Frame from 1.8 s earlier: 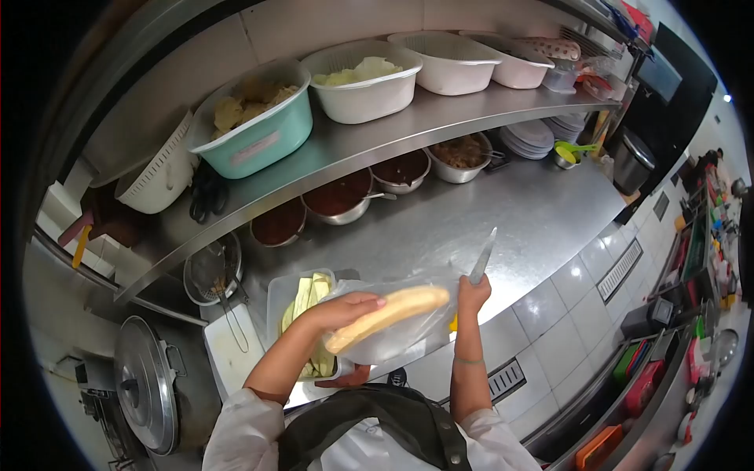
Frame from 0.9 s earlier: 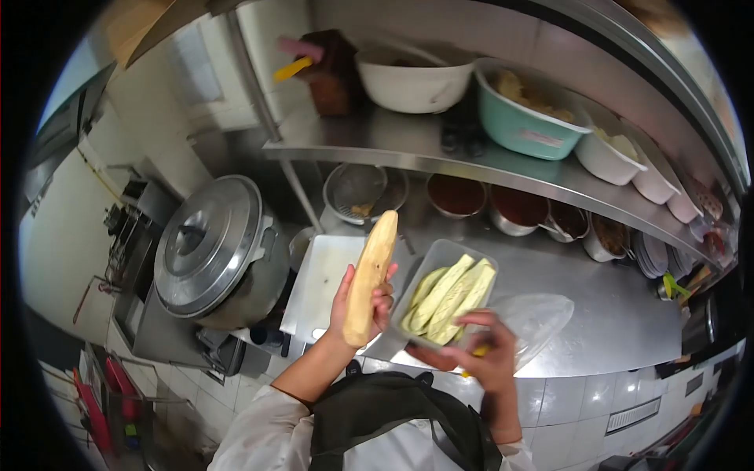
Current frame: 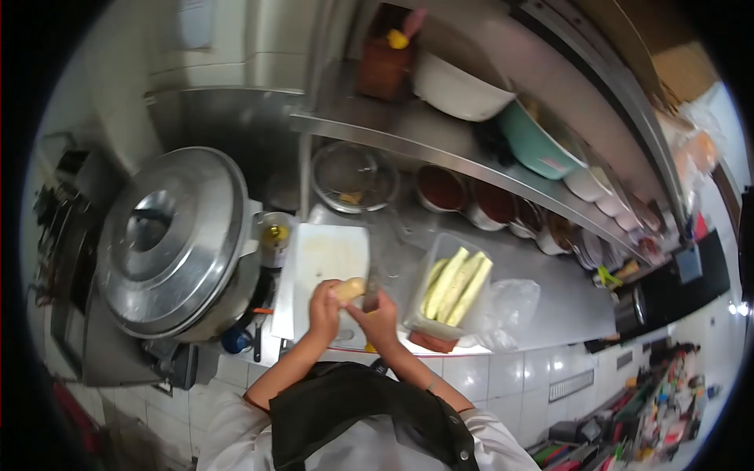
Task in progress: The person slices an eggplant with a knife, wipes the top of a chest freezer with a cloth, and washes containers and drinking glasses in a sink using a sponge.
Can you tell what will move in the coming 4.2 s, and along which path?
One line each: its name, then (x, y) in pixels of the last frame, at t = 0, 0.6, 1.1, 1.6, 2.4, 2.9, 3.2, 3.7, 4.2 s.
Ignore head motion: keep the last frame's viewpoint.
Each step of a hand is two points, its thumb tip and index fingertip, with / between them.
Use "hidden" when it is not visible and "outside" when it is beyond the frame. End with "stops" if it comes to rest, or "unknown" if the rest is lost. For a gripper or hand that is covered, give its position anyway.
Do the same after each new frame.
peeled eggplant (whole, then one half): (348, 290) (339, 281) (344, 283) (350, 288) (362, 292) (344, 284) (341, 289) (347, 289) (358, 258)
yellow-handled knife: (371, 301) (367, 290) (365, 287) (373, 299) (377, 305) (360, 276) (358, 280) (348, 287) (358, 286)
left hand: (333, 291)/(341, 290) (324, 263)/(341, 277) (331, 264)/(346, 277) (329, 264)/(344, 277) (342, 268)/(356, 281) (407, 286)/(398, 288) (413, 292)/(400, 296) (417, 302)/(405, 304) (366, 264)/(366, 256)
right hand: (345, 305)/(363, 299) (375, 306)/(380, 302) (374, 303)/(382, 303) (379, 310)/(384, 309) (383, 316)/(388, 315) (384, 318)/(384, 320) (384, 316)/(380, 299) (370, 310)/(364, 294) (367, 297)/(364, 291)

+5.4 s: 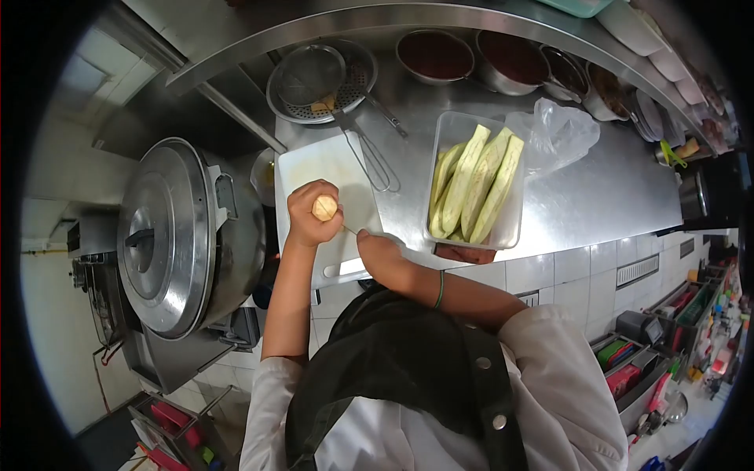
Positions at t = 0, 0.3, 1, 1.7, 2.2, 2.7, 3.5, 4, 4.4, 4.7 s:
peeled eggplant (whole, then one half): (325, 208) (287, 191) (302, 219) (272, 251) (296, 269) (311, 281) (301, 285) (296, 283) (285, 283) (279, 278)
yellow-handled knife: (355, 233) (381, 245) (400, 245) (313, 251) (343, 243) (362, 241) (373, 273) (374, 281) (381, 291) (366, 305)
left hand: (337, 206)/(333, 200) (298, 187)/(298, 181) (293, 206)/(295, 195) (229, 239)/(253, 207) (254, 239)/(273, 211) (280, 254)/(287, 222) (262, 261)/(268, 230) (258, 263)/(261, 230) (241, 262)/(244, 227) (235, 257)/(239, 222)
right hand: (369, 249)/(369, 243) (399, 262)/(398, 255) (407, 268)/(418, 262) (312, 271)/(311, 253) (362, 254)/(348, 249) (388, 254)/(360, 242) (397, 286)/(366, 269) (405, 299)/(374, 282) (413, 310)/(381, 287) (403, 320)/(369, 304)

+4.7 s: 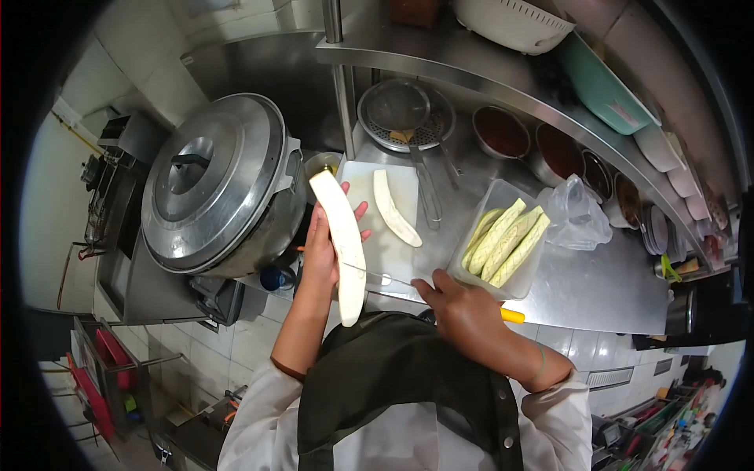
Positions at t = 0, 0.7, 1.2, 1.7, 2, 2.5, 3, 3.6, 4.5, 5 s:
peeled eggplant (whole, then one half): (348, 245) (361, 210) (330, 195) (327, 180) (315, 172) (299, 174) (297, 183) (354, 198) (478, 388) (414, 383)
yellow-handled knife: (422, 287) (409, 241) (407, 262) (406, 274) (410, 281) (404, 273) (408, 284) (440, 314) (505, 425) (466, 437)
left hand: (322, 208)/(332, 186) (340, 210)/(382, 202) (310, 207)/(342, 198) (302, 191)/(338, 182) (296, 186)/(329, 174) (292, 200)/(320, 166) (302, 207)/(317, 168) (353, 223)/(362, 174) (453, 390)/(493, 369) (379, 399)/(424, 361)
right hand: (447, 307)/(425, 287) (378, 263)/(384, 248) (424, 282)/(412, 266) (425, 298)/(409, 274) (426, 305)/(412, 281) (416, 285)/(417, 280) (422, 294)/(421, 299) (445, 325)/(444, 325) (480, 446)/(495, 425) (472, 443)/(470, 440)

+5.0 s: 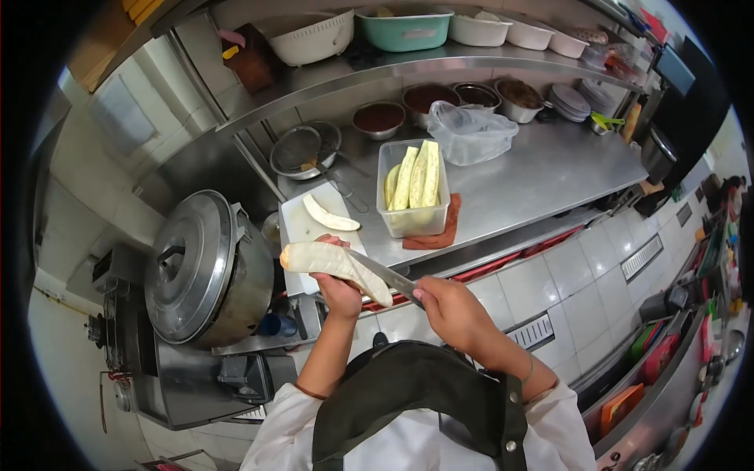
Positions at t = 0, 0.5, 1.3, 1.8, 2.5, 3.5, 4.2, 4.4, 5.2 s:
peeled eggplant (whole, then one half): (338, 264) (316, 258) (334, 254) (332, 251) (399, 150) (411, 172) stops
peeled eggplant half: (326, 218) (326, 218) (326, 218) (326, 218) hidden (333, 213) (359, 248) (363, 252) (370, 251)
yellow-handled knife: (412, 290) (382, 296) (383, 286) (372, 274) (526, 238) (492, 254) (422, 265) (402, 254) (416, 235)
left hand: (306, 274)/(331, 239) (283, 267)/(303, 231) (304, 251)/(313, 219) (305, 243)/(309, 217) (402, 125)/(403, 129) (331, 206)/(315, 201) (333, 224)/(360, 223) (336, 231)/(365, 229) (348, 228)/(357, 208)
right hand: (421, 292)/(425, 296) (392, 299)/(396, 302) (392, 292)/(396, 293) (380, 282)/(383, 280) (532, 250)/(526, 260) (494, 253)/(491, 263) (427, 268)/(430, 273) (409, 257)/(412, 262) (422, 243)/(422, 241)

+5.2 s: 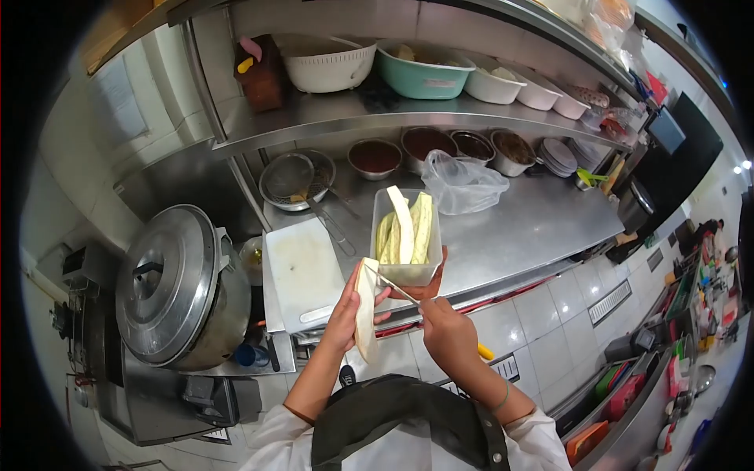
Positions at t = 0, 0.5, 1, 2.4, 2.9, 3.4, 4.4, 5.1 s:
peeled eggplant half: (366, 309) (356, 304) (346, 299) (328, 296) (334, 302) (322, 281) (317, 267) (308, 267)
yellow-handled knife: (422, 306) (416, 311) (409, 319) (408, 350) (400, 336) (393, 326) (406, 340) (403, 324)
left hand: (354, 291)/(361, 267) (340, 287)/(345, 262) (325, 281)/(333, 256) (300, 266)/(318, 246) (305, 265)/(331, 254) (300, 280)/(330, 267) (292, 272)/(331, 255) (302, 294)/(321, 257)
right hand: (427, 314)/(428, 312) (425, 324)/(423, 320) (419, 331)/(417, 330) (423, 363)/(418, 355) (380, 362)/(391, 321) (391, 336)/(391, 323) (417, 349)/(411, 342) (409, 328)/(412, 328)

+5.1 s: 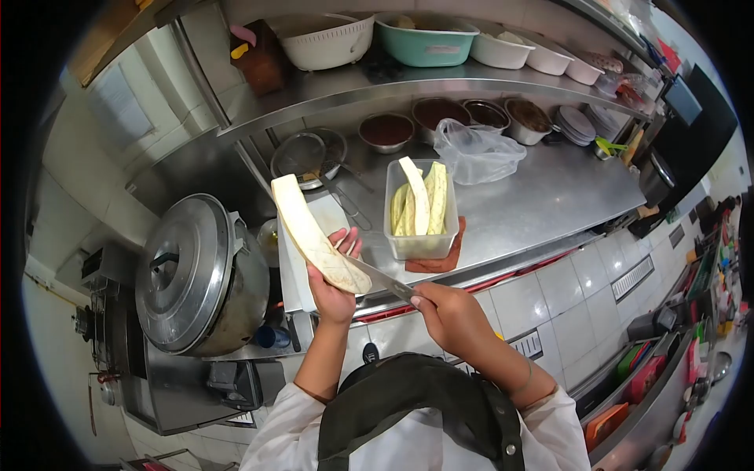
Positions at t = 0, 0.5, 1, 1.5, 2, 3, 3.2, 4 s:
peeled eggplant half: (311, 240) (296, 233) (276, 235) (345, 259) (341, 271) (336, 257) (331, 259) (339, 274)
yellow-handled knife: (412, 296) (410, 297) (417, 313) (418, 285) (444, 308) (423, 317) (422, 304) (418, 322)
left hand: (305, 268)/(326, 230) (301, 270)/(315, 227) (268, 259)/(273, 216) (327, 266)/(342, 225) (292, 268)/(332, 239) (303, 269)/(331, 225) (303, 273)/(330, 226) (306, 279)/(328, 248)
right hand: (419, 299)/(421, 300) (418, 303)/(418, 305) (420, 318)/(421, 317) (408, 319)/(422, 276) (445, 319)/(446, 310) (427, 321)/(434, 322) (430, 313)/(436, 314) (421, 330)/(430, 334)

